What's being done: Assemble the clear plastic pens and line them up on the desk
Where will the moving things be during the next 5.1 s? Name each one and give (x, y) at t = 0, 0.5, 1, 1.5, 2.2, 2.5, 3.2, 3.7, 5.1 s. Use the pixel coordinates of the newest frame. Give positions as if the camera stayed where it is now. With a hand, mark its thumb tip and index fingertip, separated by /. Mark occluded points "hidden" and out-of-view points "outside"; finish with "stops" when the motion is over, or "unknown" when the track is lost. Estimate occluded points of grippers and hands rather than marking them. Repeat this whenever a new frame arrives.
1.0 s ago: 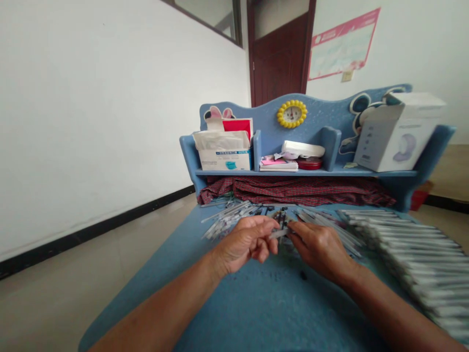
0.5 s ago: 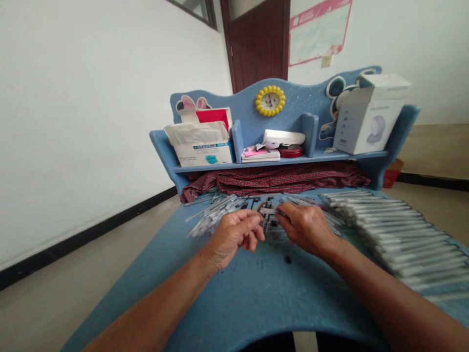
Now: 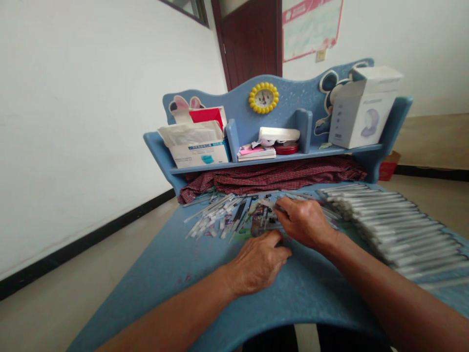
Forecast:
clear plastic pen: (277, 208) (274, 211) (260, 225) (261, 226) (261, 228) (258, 229) stops
small black pen tip: (268, 235) (251, 214) (242, 211) hidden hidden hidden (239, 211) stops
left hand: (285, 262)/(292, 262) (251, 216)/(254, 213) (240, 205)/(240, 204) (245, 209)/(245, 209) (245, 210)/(246, 210) (242, 209)/(243, 208) (239, 207)/(238, 211) (235, 201)/(239, 207) (239, 205)/(242, 208)
right hand: (278, 209)/(281, 213) (275, 214)/(278, 216) (268, 235)/(273, 242) (268, 236)/(274, 241) (268, 236)/(274, 244) (262, 237)/(271, 247) (259, 236)/(269, 250) stops

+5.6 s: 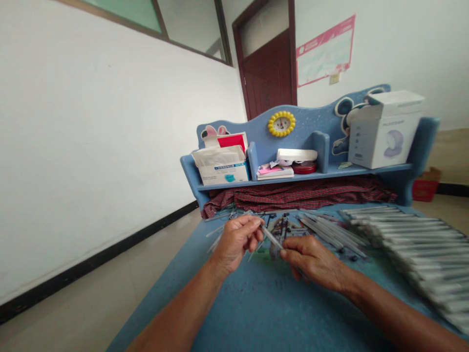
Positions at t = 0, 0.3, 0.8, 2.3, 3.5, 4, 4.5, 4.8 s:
clear plastic pen: (280, 247) (280, 247) (280, 248) (278, 245) (434, 242) (436, 247) (438, 253) (438, 253)
small black pen tip: (262, 225) (262, 228) (262, 228) (262, 226) (403, 242) (406, 248) (408, 253) (408, 253)
left hand: (262, 221)/(263, 226) (263, 223)/(261, 229) (263, 222)/(261, 230) (263, 223)/(263, 225) (274, 232)/(273, 238) (264, 228)/(263, 233) (258, 235)/(257, 240) (257, 239)/(257, 244)
right hand: (281, 254)/(293, 269) (281, 255)/(294, 270) (281, 255)/(292, 268) (275, 249)/(281, 254) (455, 242)/(444, 245) (367, 253)/(362, 254) (321, 229)/(323, 229) (324, 234)/(326, 234)

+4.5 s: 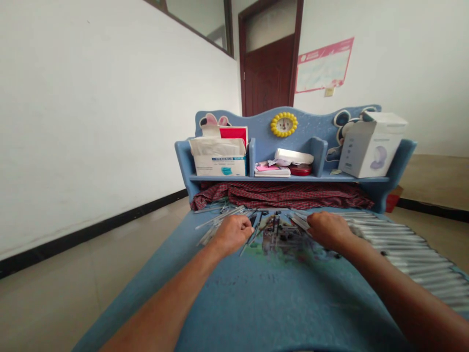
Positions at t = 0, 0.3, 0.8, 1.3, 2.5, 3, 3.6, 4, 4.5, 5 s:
clear plastic pen: hidden hidden hidden hidden (326, 199) (318, 204) (293, 221) (291, 222) (289, 222) (284, 233)
left hand: (254, 230)/(252, 235) (251, 234)/(250, 239) (255, 239)/(254, 244) (252, 237)/(251, 241) (264, 236)/(263, 243) (269, 238)/(267, 243) (283, 235)/(278, 233) (281, 233)/(277, 231) (275, 223)/(273, 225) (273, 221)/(272, 229)
right hand: (312, 227)/(313, 228) (313, 233)/(314, 234) (316, 234)/(316, 236) (317, 236)/(315, 237) (319, 202)/(320, 206) (314, 204)/(316, 210) (291, 222)/(291, 229) (290, 222)/(289, 231) (294, 227)/(292, 228) (291, 237)/(287, 238)

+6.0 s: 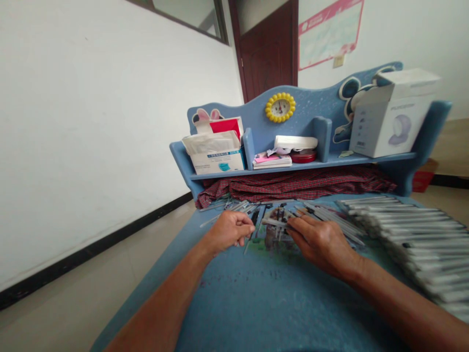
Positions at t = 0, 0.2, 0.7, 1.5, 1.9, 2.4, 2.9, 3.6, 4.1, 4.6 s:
clear plastic pen: (284, 225) (285, 225) (285, 226) (287, 225) (288, 223) (291, 217) (288, 222) stops
left hand: (256, 229)/(253, 232) (256, 235)/(253, 238) (237, 235)/(239, 238) (242, 235)/(241, 240) (269, 232)/(272, 231) (275, 220)/(278, 223) (271, 214)/(266, 219) (268, 214)/(269, 214) (270, 217)/(271, 216) (271, 218)/(273, 218)
right hand: (292, 230)/(288, 228) (292, 231)/(289, 231) (292, 232)/(290, 233) (293, 230)/(290, 230) (294, 227)/(290, 227) (298, 221)/(296, 224) (296, 226)/(294, 229) (296, 228)/(295, 229) stops

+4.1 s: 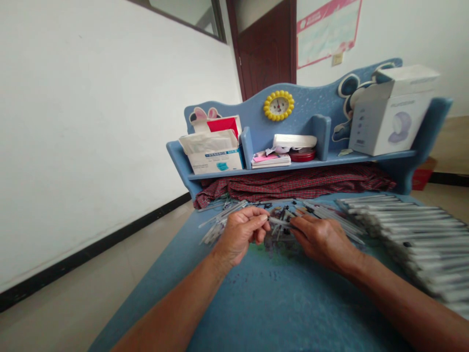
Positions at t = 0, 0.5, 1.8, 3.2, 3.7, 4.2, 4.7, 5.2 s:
left hand: (269, 217)/(270, 217) (270, 219)/(272, 219) (272, 222)/(272, 225) (273, 224)/(270, 224) (273, 224)/(270, 225) stops

